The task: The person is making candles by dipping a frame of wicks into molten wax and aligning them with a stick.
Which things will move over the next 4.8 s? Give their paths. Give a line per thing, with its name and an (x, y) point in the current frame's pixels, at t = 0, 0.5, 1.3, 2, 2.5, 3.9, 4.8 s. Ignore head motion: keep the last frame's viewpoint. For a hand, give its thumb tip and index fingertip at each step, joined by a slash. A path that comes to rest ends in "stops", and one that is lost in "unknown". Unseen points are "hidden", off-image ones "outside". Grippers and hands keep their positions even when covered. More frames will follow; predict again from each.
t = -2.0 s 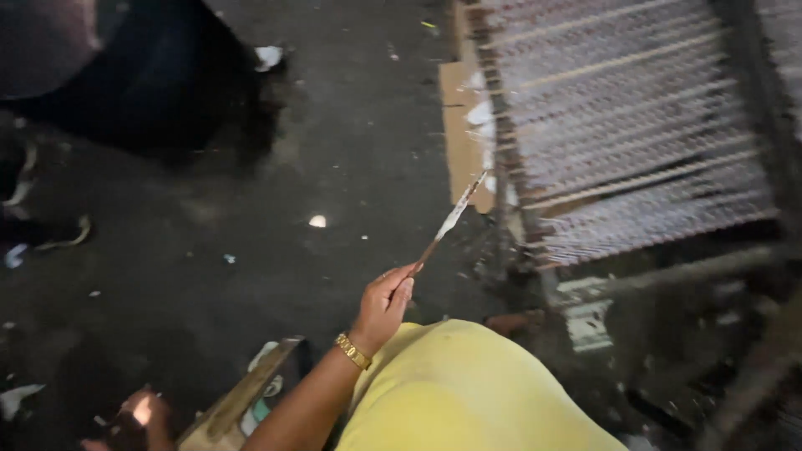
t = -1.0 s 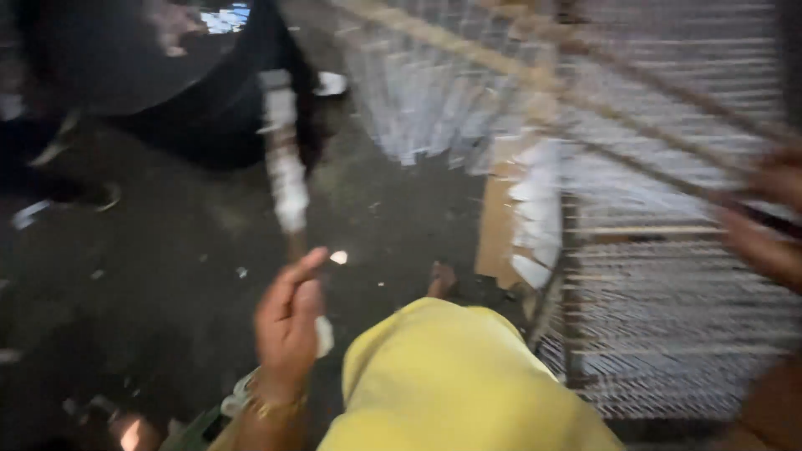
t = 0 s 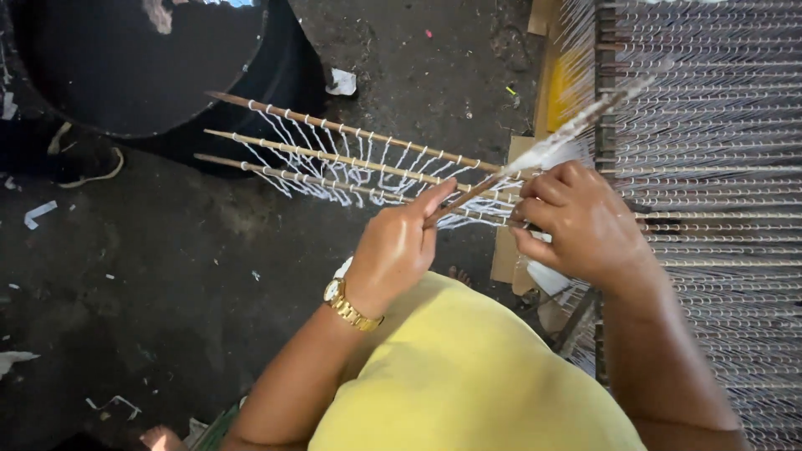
wax-coated wooden stick: (526, 160) (589, 190) (180, 106) (149, 18) outside outside (64, 173)
bunch of three wooden rods with hanging white wicks: (395, 173) (394, 170) (378, 149) (288, 63) outside outside outside
left hand: (424, 228)/(452, 181) (463, 239)/(491, 190) (204, 213)/(189, 173) (142, 169)/(137, 105) (32, 71)/outside outside (103, 203)/(87, 187)
right hand: (510, 228)/(530, 221) (507, 222)/(527, 213) (520, 161)/(519, 146) (419, 72)/(420, 64) outside outside outside

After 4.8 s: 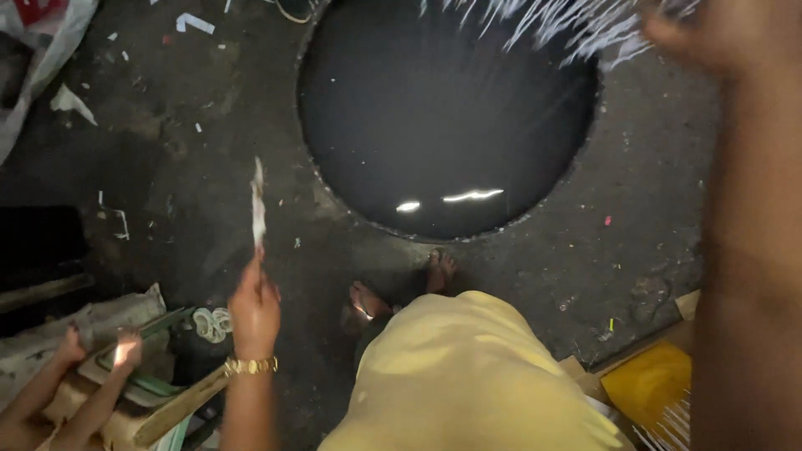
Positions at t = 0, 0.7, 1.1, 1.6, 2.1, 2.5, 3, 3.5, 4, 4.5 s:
wax-coated wooden stick: (258, 223) (298, 329) (312, 324) (310, 326) (311, 326) (316, 327) (318, 336) stops
bunch of three wooden rods with hanging white wicks: (576, 19) (398, 147) (392, 158) (391, 161) (390, 159) (416, 94) (423, 85) (414, 86) stops
left hand: (263, 282)/(263, 250) (303, 375)/(310, 362) (313, 378)/(321, 358) (313, 377)/(320, 363) (312, 374)/(322, 363) (321, 384)/(330, 364) (327, 390)/(332, 369) (321, 392)/(329, 378) stops
right hand: (640, 39)/(644, 21) (469, 213)/(470, 209) (464, 222)/(467, 218) (462, 225)/(466, 220) (464, 226)/(466, 219) (497, 155)/(507, 149) (502, 146)/(509, 140) (493, 158)/(498, 152) (489, 158)/(495, 152) (489, 160)/(492, 152)

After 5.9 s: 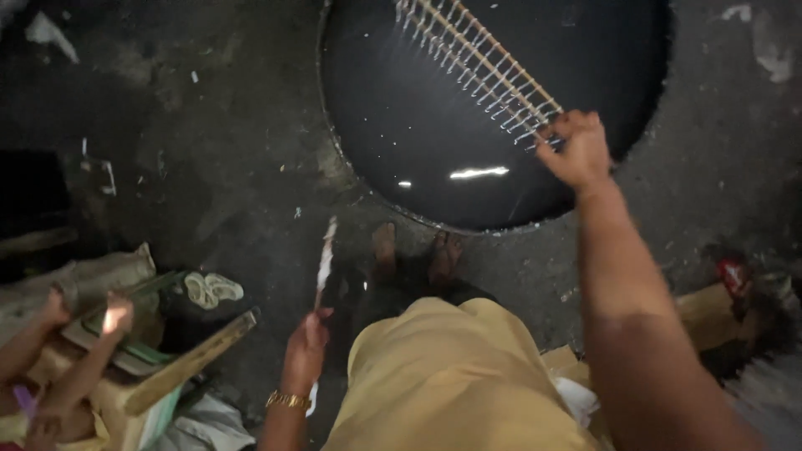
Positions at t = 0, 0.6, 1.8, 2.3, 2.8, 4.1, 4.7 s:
wax-coated wooden stick: (323, 269) outside (482, 72) outside (396, 64) (488, 30) outside
bunch of three wooden rods with hanging white wicks: (482, 63) outside outside outside outside outside outside
left hand: (315, 318)/(332, 312) (347, 111)/(358, 64) (377, 162)/(398, 131) (325, 98)/(332, 66) (354, 129)/(362, 120) (386, 133)/(405, 94) (309, 57)/(316, 17)
right hand: (541, 141)/(548, 134) (755, 88)/(774, 64) outside outside outside outside outside

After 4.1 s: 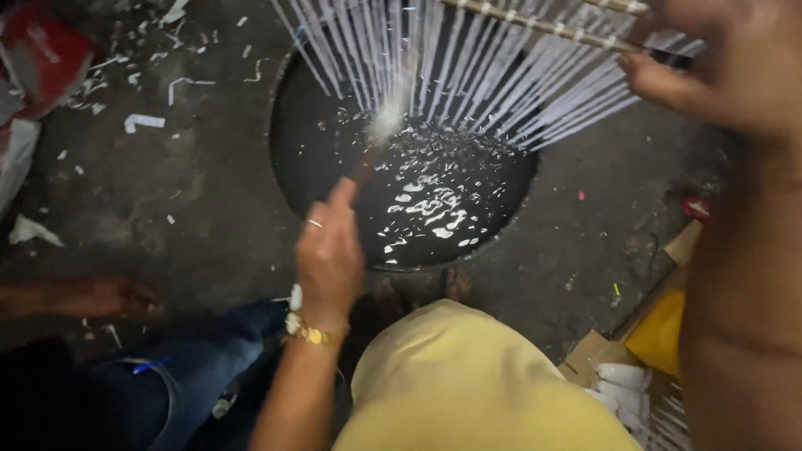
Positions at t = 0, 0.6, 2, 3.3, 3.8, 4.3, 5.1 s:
wax-coated wooden stick: (386, 123) (273, 77) (346, 169) (292, 128) (259, 151) (221, 58) (323, 150)
bunch of three wooden rods with hanging white wicks: (495, 23) (493, 24) (471, 26) (488, 3) outside outside (516, 40)
left hand: (343, 214)/(346, 183) (270, 183)/(266, 155) (329, 254)/(330, 228) (275, 201)/(275, 180) (233, 216)/(244, 206) (194, 170)/(187, 139) (287, 195)/(293, 188)
right hand: (626, 63)/(646, 37) (623, 64)/(639, 47) (599, 81)/(609, 57) (638, 88)/(640, 48) (718, 44)/(713, 46) unknown

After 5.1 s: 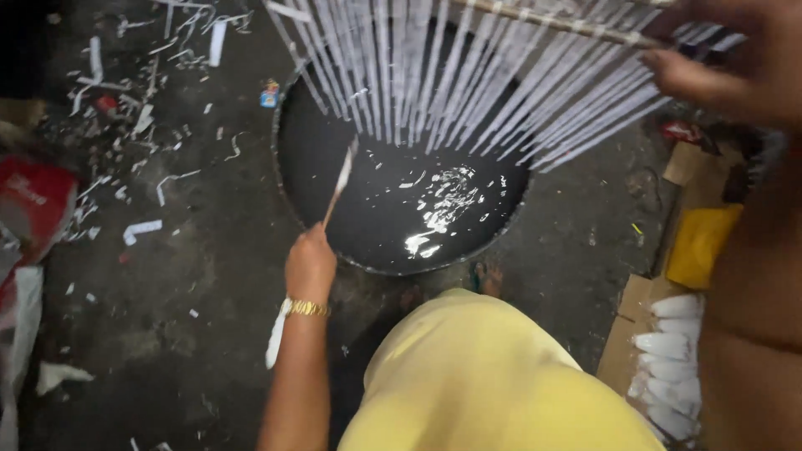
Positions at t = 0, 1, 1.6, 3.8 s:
wax-coated wooden stick: (340, 185) (163, 135) hidden outside
bunch of three wooden rods with hanging white wicks: (501, 19) (499, 39) (783, 178) outside
left hand: (321, 237)/(323, 230) (216, 235)/(220, 220) (335, 234)/(337, 243) outside
right hand: (644, 63)/(655, 42) (643, 134)/(659, 117) outside outside

